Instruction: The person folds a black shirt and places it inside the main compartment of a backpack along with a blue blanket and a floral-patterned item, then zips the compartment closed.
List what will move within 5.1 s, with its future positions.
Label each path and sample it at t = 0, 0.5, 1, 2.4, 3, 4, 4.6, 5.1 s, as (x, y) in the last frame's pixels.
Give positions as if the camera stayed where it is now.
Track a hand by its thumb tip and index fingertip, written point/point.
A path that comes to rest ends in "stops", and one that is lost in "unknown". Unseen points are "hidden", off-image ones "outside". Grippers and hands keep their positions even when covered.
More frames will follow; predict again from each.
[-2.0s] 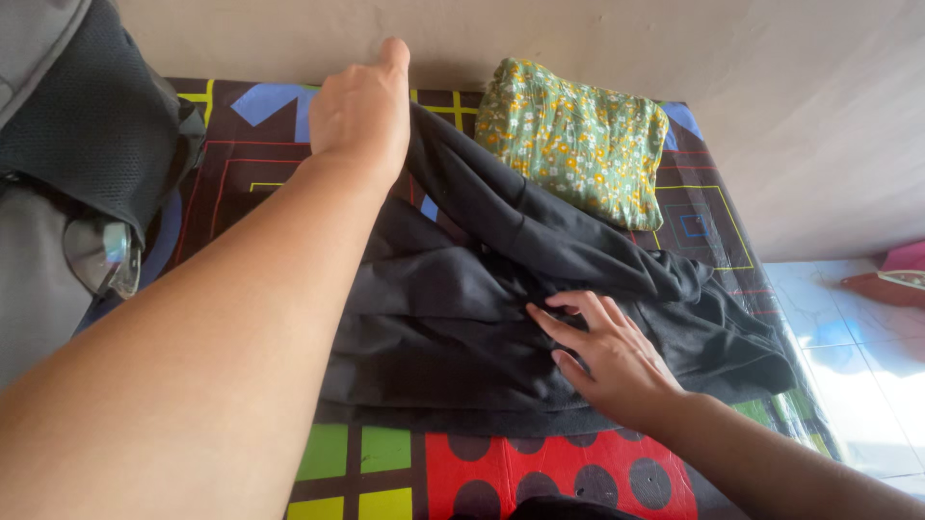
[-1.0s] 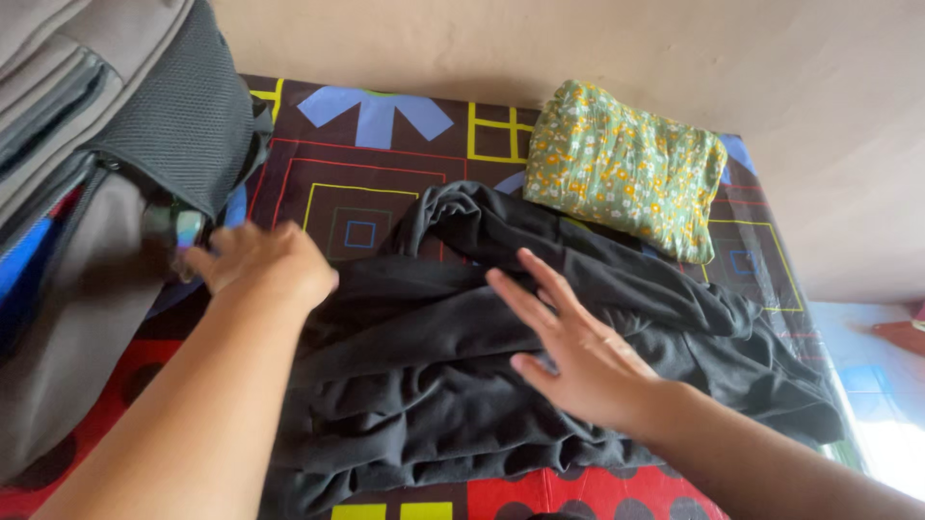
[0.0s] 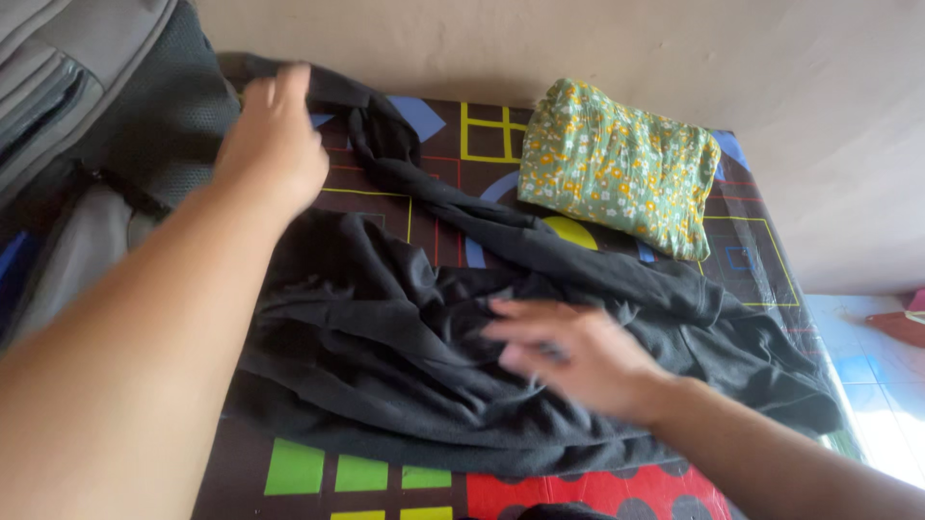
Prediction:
black long-sleeved shirt: (455, 339) (487, 329) (497, 333) (527, 302) (543, 317) (529, 344) (548, 349) (540, 350)
left hand: (312, 137)/(299, 82) (345, 319)/(304, 265) (254, 240)/(288, 199) (440, 65)/(414, 50) (414, 350)/(358, 256) (344, 239)/(332, 230) (265, 304)/(258, 303) (274, 253)/(271, 243)
right hand: (503, 360)/(481, 329) (689, 294)/(712, 271) (681, 263)/(677, 244) (717, 307)/(689, 299) (704, 359)/(747, 308) (666, 244)/(672, 245) (809, 427)/(809, 442) (789, 300)/(791, 308)

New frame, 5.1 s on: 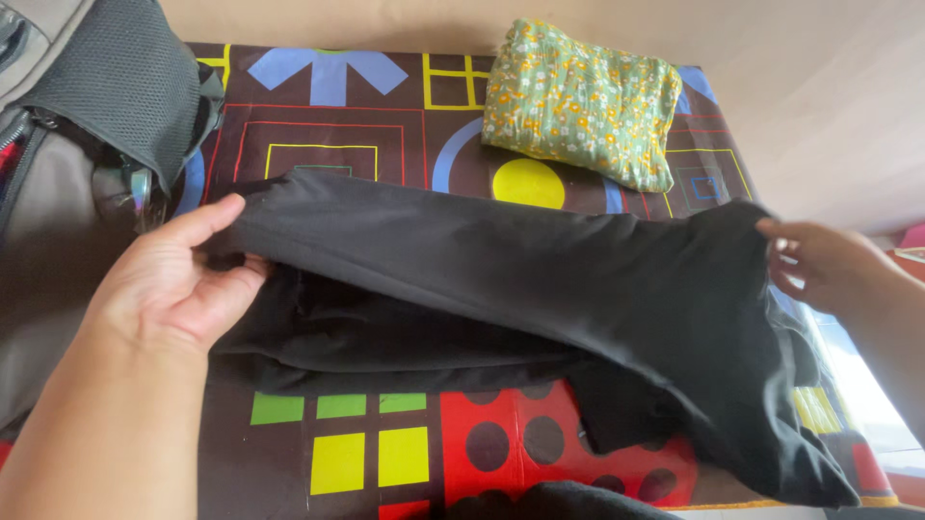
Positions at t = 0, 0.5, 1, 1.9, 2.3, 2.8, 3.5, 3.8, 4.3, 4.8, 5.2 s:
black long-sleeved shirt: (513, 296) (505, 287) (507, 289) (507, 267) (490, 270) (447, 276) (443, 272) (449, 276) (424, 249) (457, 271) (458, 273)
left hand: (237, 210)/(237, 205) (257, 283)/(170, 209) (251, 244)/(184, 196) (264, 188)/(205, 129) (280, 249)/(237, 205) (646, 337)/(618, 341) (721, 317)/(706, 324) (737, 328)/(725, 348) (733, 265)/(727, 298) (212, 228)/(206, 235) (210, 248)/(182, 252)
right hand: (755, 232)/(759, 241) (811, 230)/(793, 227) (794, 212)/(777, 209) (790, 244)/(748, 192) (671, 299)/(678, 230) (686, 270)/(659, 254) (670, 238)/(642, 268) (675, 234)/(652, 261) (677, 223)/(659, 252) (663, 289)/(656, 244) (662, 289)/(659, 238)

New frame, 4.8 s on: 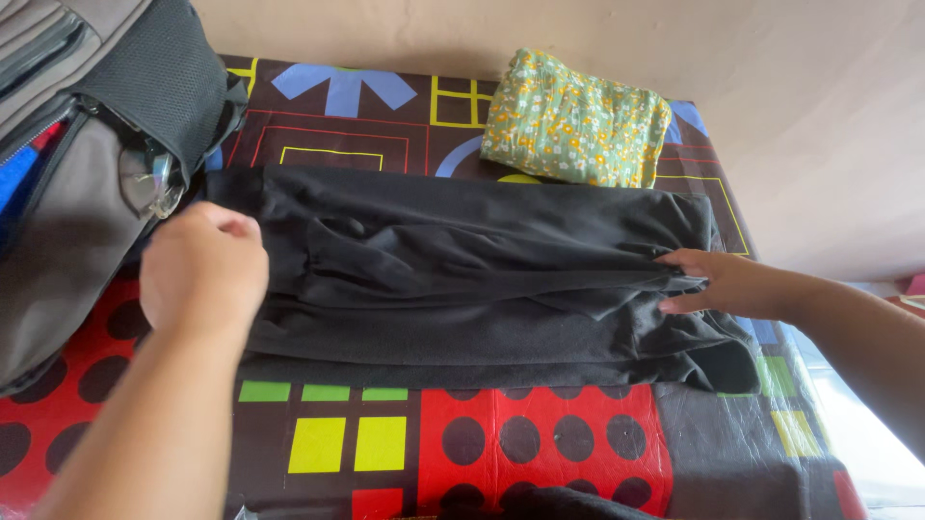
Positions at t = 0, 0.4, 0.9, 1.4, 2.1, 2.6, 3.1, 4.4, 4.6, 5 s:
black long-sleeved shirt: (462, 282) (463, 283) (460, 271) (455, 270) (466, 284) (450, 275) (454, 283) (467, 301) (473, 298) (466, 295)
left hand: (240, 224)/(233, 230) (236, 243)/(210, 245) (219, 140)/(195, 150) (205, 88)/(184, 94) (276, 323)/(267, 212) (223, 185)/(180, 121) (262, 214)/(222, 197) (287, 249)/(257, 225) (289, 228)/(277, 220) (264, 232)/(234, 190)
right hand: (658, 308)/(655, 264) (659, 308)/(658, 260) (671, 280)/(673, 275) (697, 254)/(691, 241) (694, 239)/(691, 232) (701, 226)/(693, 218) (606, 242)/(622, 196) (674, 233)/(687, 222) (687, 253)/(687, 217) (656, 221)/(696, 181)

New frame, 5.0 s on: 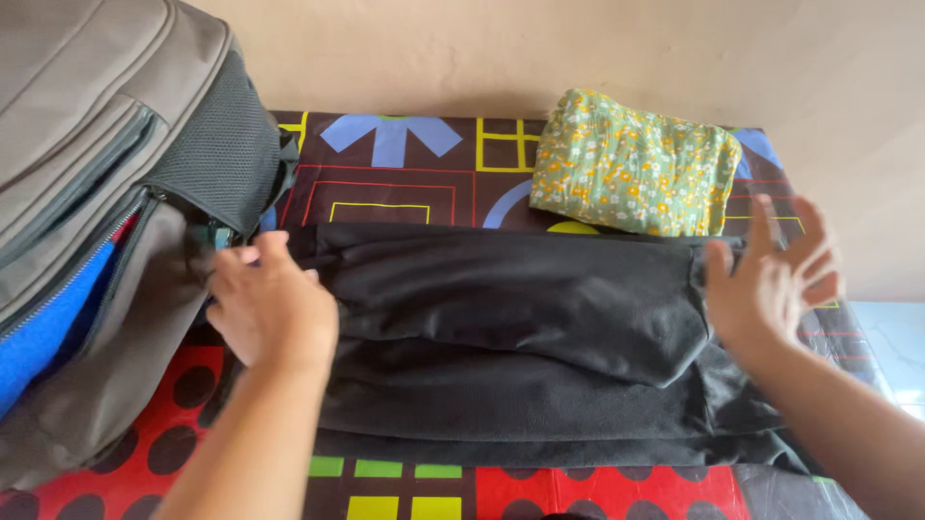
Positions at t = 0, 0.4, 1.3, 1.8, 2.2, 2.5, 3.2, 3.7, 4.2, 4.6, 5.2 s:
black long-sleeved shirt: (513, 339) (513, 339) (528, 340) (518, 353) (522, 340) (538, 356) (615, 345) (628, 344) (633, 347) (636, 356) (439, 368)
left hand: (313, 280)/(285, 240) (346, 291)/(306, 258) (332, 296)/(269, 316) (342, 320)/(268, 308) (329, 316)/(275, 313) (363, 270)/(329, 251) (540, 333)/(503, 303) (501, 316)/(464, 291) (492, 298)/(453, 265) (498, 306)/(437, 252) (294, 340)/(224, 283)
right hand: (720, 259)/(765, 216) (720, 276)/(745, 250) (513, 404)/(491, 324) (522, 332)/(518, 331) (519, 353)/(509, 321) (563, 276)/(523, 277) (554, 294)/(535, 303) (601, 314)/(599, 292) (624, 317)/(674, 265) (551, 363)/(586, 290) (703, 235)/(738, 230)

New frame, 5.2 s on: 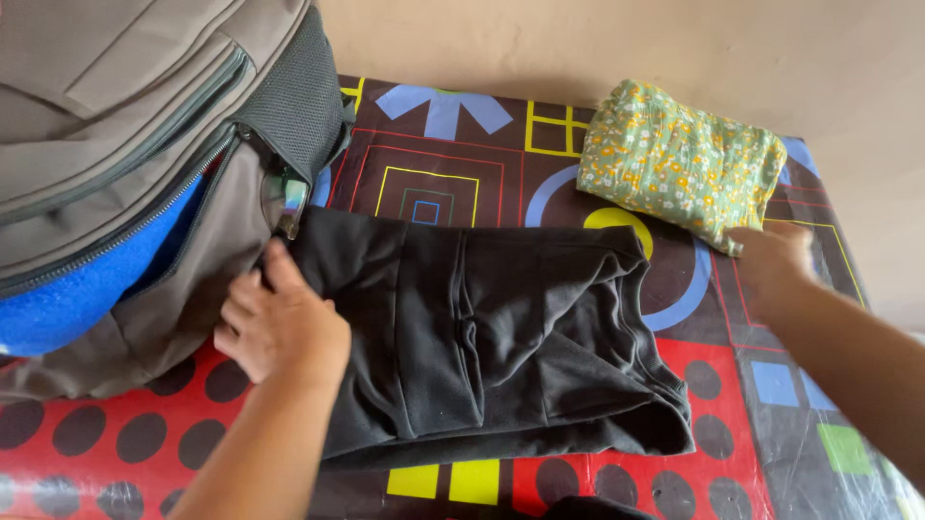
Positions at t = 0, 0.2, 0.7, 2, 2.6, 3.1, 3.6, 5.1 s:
black long-sleeved shirt: (462, 339) (449, 329) (449, 329) (473, 215) (496, 313) (475, 305) (473, 301) (492, 307)
folded green floral cloth: (682, 162) (667, 155) (690, 164) (711, 163) stops
left hand: (326, 300)/(265, 238) (485, 306)/(474, 230) (548, 328)/(502, 243) (423, 275)/(366, 220) (415, 269)/(384, 253) (414, 131)/(405, 125) (410, 123)/(388, 116) (436, 297)/(467, 244)
right hand: (731, 235)/(767, 233) (741, 192)/(736, 202) (735, 192)/(733, 194) (554, 269)/(590, 200) (578, 359)/(614, 297) (558, 294)/(575, 230) (566, 320)/(579, 221) (586, 302)/(591, 265)

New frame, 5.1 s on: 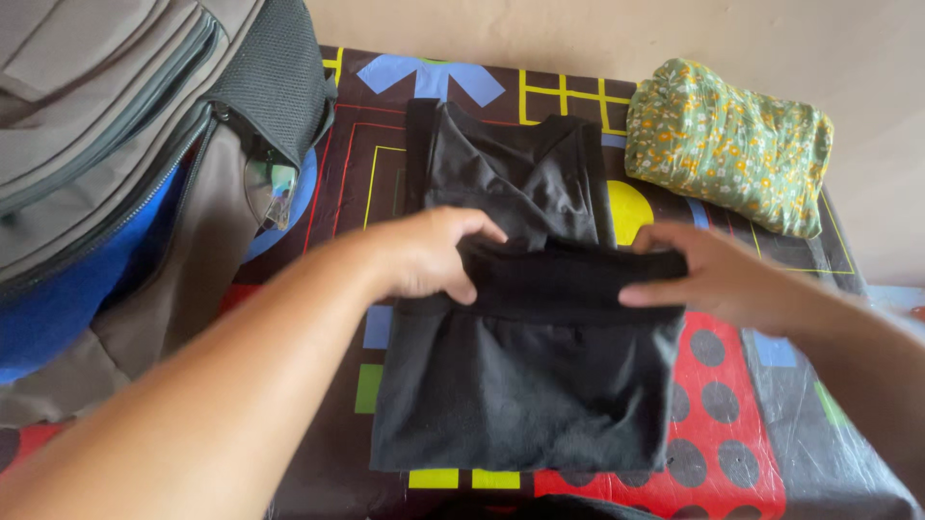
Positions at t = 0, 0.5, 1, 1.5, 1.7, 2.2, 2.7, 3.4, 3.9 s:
black long-sleeved shirt: (520, 303) (531, 276) (532, 279) (528, 275) (527, 272) (535, 236) (527, 241) (509, 251) (509, 251)
left hand: (471, 299)/(500, 238) (463, 225)/(429, 165) (446, 210)/(425, 157) (394, 272)/(477, 241) (398, 282)/(472, 255) (427, 223)/(424, 250) (420, 246)/(395, 244) (501, 260)/(483, 204) (469, 282)/(457, 238)
right hand: (627, 299)/(628, 259) (626, 240)/(628, 200) (630, 238)/(633, 203) (666, 310)/(585, 253) (663, 328)/(584, 261) (640, 242)/(621, 256) (623, 250)/(631, 246) (530, 278)/(543, 216) (523, 282)/(522, 247)

